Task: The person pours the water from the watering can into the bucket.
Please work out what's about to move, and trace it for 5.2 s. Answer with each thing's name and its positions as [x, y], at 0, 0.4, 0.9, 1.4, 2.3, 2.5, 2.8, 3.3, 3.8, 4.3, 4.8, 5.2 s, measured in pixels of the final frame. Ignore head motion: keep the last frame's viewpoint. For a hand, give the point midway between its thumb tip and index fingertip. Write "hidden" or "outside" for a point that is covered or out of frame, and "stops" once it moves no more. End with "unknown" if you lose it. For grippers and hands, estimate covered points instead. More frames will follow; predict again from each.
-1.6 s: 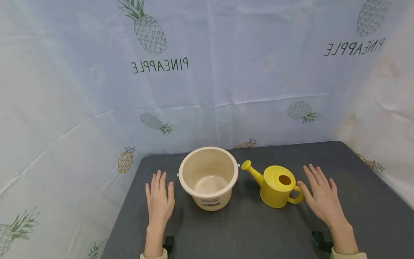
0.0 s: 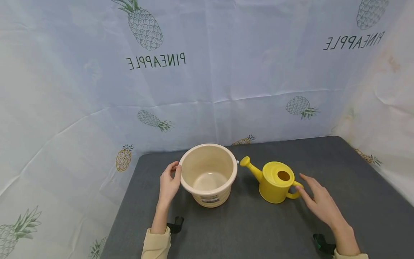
yellow watering can: [276, 183] [276, 183] [276, 183] [276, 183] [275, 183] [275, 183] [275, 183] [275, 182] [274, 181] [274, 182] [278, 176] [280, 170]
right hand: [300, 183] [298, 187] [297, 189] [298, 189] [297, 188] [297, 188] [297, 187] [296, 186] [296, 184] [296, 182] [303, 178] [307, 170]

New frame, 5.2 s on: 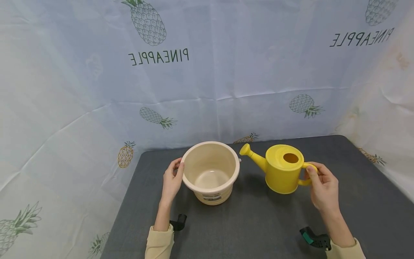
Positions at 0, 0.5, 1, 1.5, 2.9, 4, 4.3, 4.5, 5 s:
yellow watering can: [283, 169] [282, 168] [277, 167] [270, 165] [265, 161] stops
right hand: [311, 169] [310, 165] [304, 161] [295, 156] [285, 150] [280, 148] stops

